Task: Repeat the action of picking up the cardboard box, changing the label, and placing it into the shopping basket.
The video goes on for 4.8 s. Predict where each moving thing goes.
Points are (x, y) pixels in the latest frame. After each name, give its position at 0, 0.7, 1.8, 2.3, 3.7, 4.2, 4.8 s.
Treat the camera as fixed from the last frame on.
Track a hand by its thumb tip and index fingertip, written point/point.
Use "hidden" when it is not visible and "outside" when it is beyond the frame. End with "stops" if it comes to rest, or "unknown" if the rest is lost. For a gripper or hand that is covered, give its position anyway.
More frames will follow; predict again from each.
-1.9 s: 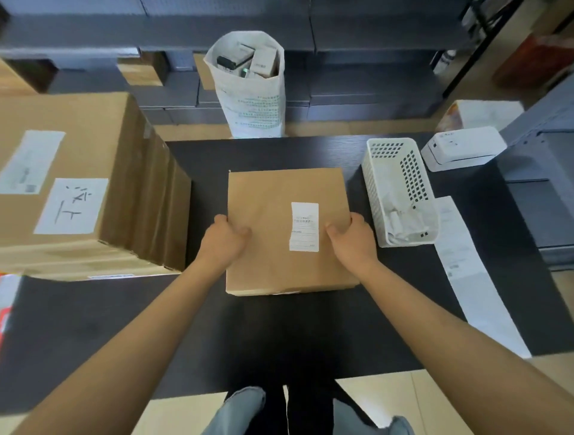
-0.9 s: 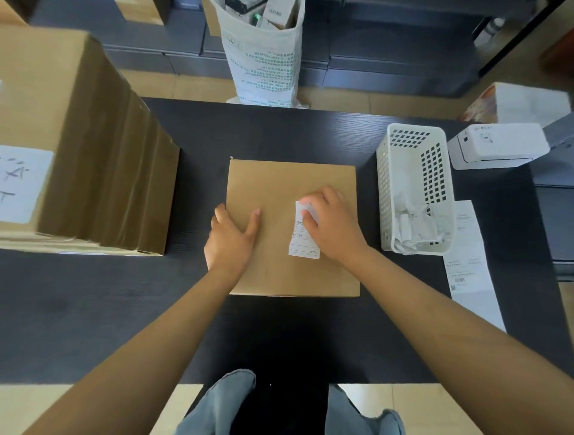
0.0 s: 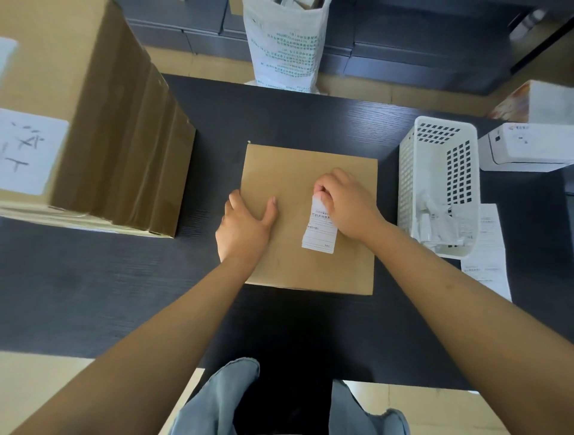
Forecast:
narrow white label: (320, 225) (321, 227) (331, 200) (353, 210) hidden hidden hidden
left hand: (271, 199)/(238, 196) (271, 198)/(237, 196) (271, 198)/(235, 193) (271, 197)/(237, 193) (337, 233)/(329, 206) (426, 249)/(434, 216) (506, 311)/(511, 282)
right hand: (325, 191)/(320, 196) (328, 200)/(323, 200) (365, 194)/(359, 202) (372, 215)/(369, 216) (458, 225)/(459, 219) (536, 263)/(539, 248) outside

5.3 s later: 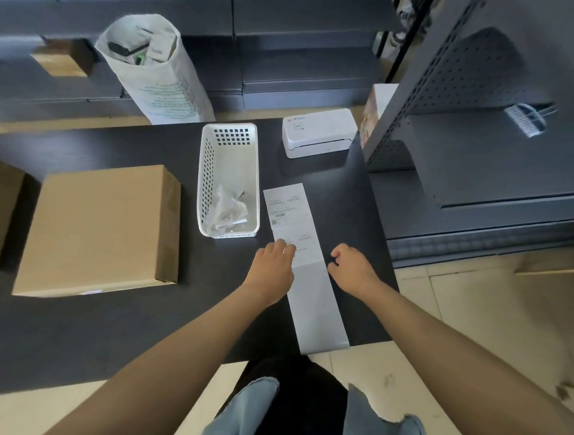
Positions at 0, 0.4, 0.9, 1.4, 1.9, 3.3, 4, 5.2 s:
square white shipping label: (287, 204) (287, 204) (287, 204) (291, 206) (295, 231) (281, 241) (237, 280) (86, 231)
long white strip of labels: (306, 267) (306, 267) (308, 272) (315, 279) (317, 288) (255, 242) stops
left hand: (288, 262)/(293, 243) (304, 271)/(308, 248) (310, 271)/(303, 246) (320, 260)/(312, 251) (321, 259)/(313, 258) (259, 246)/(262, 254) (201, 295)/(204, 300) (30, 229)/(33, 237)
right hand: (331, 262)/(333, 253) (319, 269)/(324, 257) (311, 275)/(316, 266) (313, 272)/(310, 264) (317, 274)/(315, 268) (360, 329)/(363, 331) (267, 284)/(265, 295) (95, 218)/(107, 223)

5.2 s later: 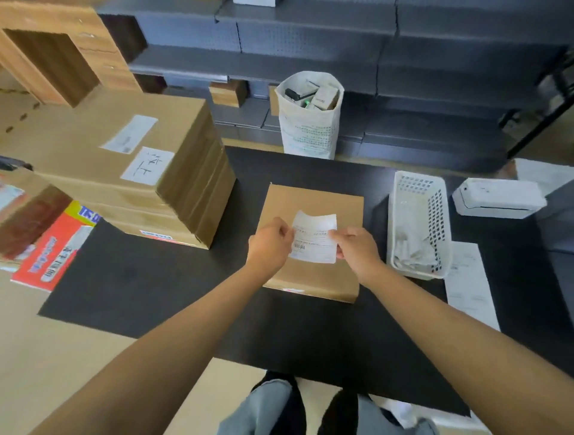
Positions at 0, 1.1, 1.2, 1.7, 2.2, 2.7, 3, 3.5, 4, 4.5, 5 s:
flat cardboard box with red seal sticker: (311, 242) (311, 242) (311, 242) (311, 242) (311, 242) (311, 242) (308, 240) (308, 226) (360, 187) outside hidden
square white shipping label: (314, 238) (309, 231) (310, 231) (310, 231) (308, 232) (308, 232) (310, 233) (312, 215) (369, 164) outside hidden
left hand: (292, 227)/(289, 233) (289, 220)/(284, 223) (290, 222)/(283, 222) (304, 236)/(300, 210) (292, 228)/(287, 204) (290, 222)/(270, 201) (282, 227)/(261, 221) (279, 207)/(255, 204) (319, 142)/(299, 143) outside/(524, 194) unknown
right hand: (330, 230)/(333, 236) (325, 225)/(330, 228) (325, 227)/(331, 226) (315, 239)/(326, 214) (322, 239)/(329, 215) (327, 238)/(345, 214) (338, 235)/(367, 224) (345, 215)/(367, 208) (422, 176)/(432, 178) outside unknown

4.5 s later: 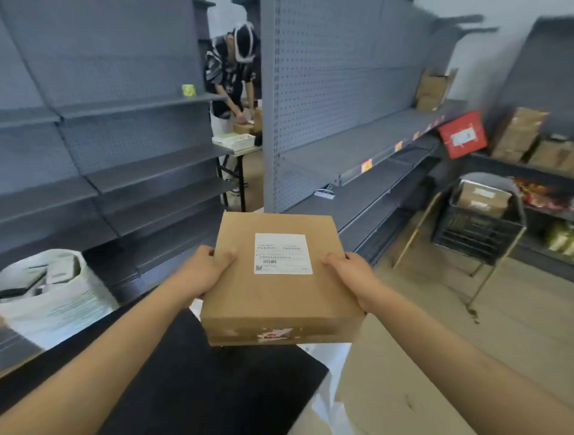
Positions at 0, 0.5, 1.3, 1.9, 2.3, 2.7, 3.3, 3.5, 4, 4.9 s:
flat cardboard box with red seal sticker: (281, 276) (563, 308) outside (561, 203) (528, 188) (510, 171) (504, 172) (498, 179) (492, 193) (482, 209)
square white shipping label: (283, 254) (569, 285) outside (560, 196) (525, 184) (509, 170) (501, 177) (495, 185) (487, 201) hidden
left hand: (233, 245)/(217, 248) (507, 258)/(469, 256) (535, 207)/(508, 209) (530, 185)/(507, 188) (501, 176)/(484, 181) (489, 164)/(474, 168) (484, 172)/(473, 170) (480, 179)/(468, 176) (479, 191)/(464, 190) (465, 206)/(456, 208)
right hand: (322, 255)/(328, 257) outside outside outside (551, 187)/(552, 190) (531, 170)/(535, 176) (521, 179)/(527, 180) (517, 188)/(522, 188) (508, 204)/(505, 205) (497, 211)/(499, 218)

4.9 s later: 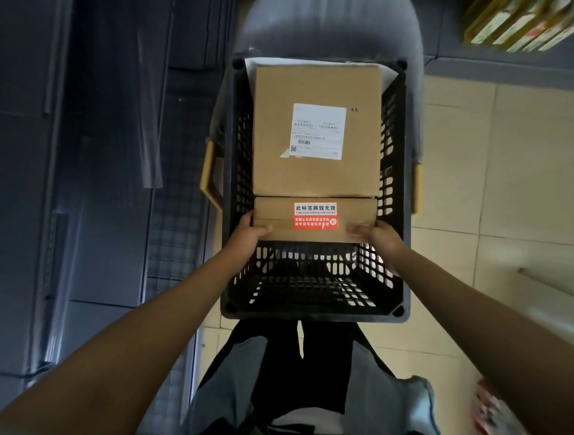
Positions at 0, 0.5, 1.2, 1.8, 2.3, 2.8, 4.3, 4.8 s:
flat cardboard box with red seal sticker: (314, 221) (314, 224) (306, 252) (306, 252) hidden hidden hidden hidden
left hand: (272, 228)/(261, 213) (261, 204)/(245, 177) (160, 46)/outside outside outside outside outside outside
right hand: (349, 227)/(357, 221) (364, 223)/(375, 202) (409, 7)/outside outside outside outside outside outside

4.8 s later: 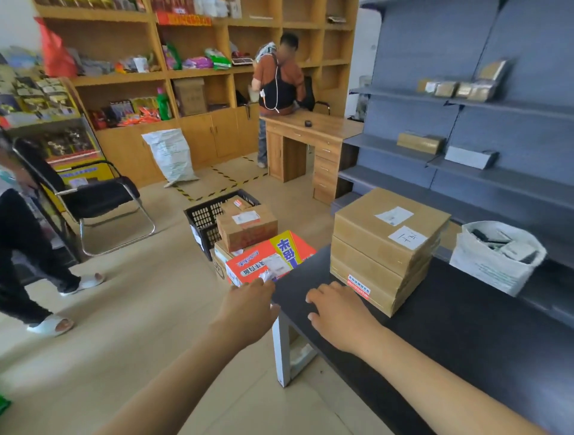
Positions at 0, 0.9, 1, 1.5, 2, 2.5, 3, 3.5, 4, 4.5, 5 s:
cardboard box with handwritten label: (392, 225) (392, 225) (392, 225) (388, 224) (389, 225) (414, 233) (504, 284) (527, 318) (508, 346) (496, 363) (495, 363)
left hand: (280, 300)/(274, 284) (375, 201)/(376, 195) (374, 197)/(374, 191) (360, 196)/(355, 195) (363, 199)/(359, 206) (384, 205)/(379, 209) (459, 243)/(449, 247) (481, 272)/(471, 277) (463, 306)/(462, 312) (450, 328)/(454, 334) (460, 330)/(459, 307)
right hand: (307, 306)/(306, 292) (388, 210)/(390, 209) (394, 207)/(396, 206) (423, 221)/(436, 222) (418, 230)/(417, 236) (446, 240)/(446, 248) (563, 301)/(561, 309) outside (562, 375)/(565, 383) (543, 400)/(548, 409) (537, 370)/(539, 362)

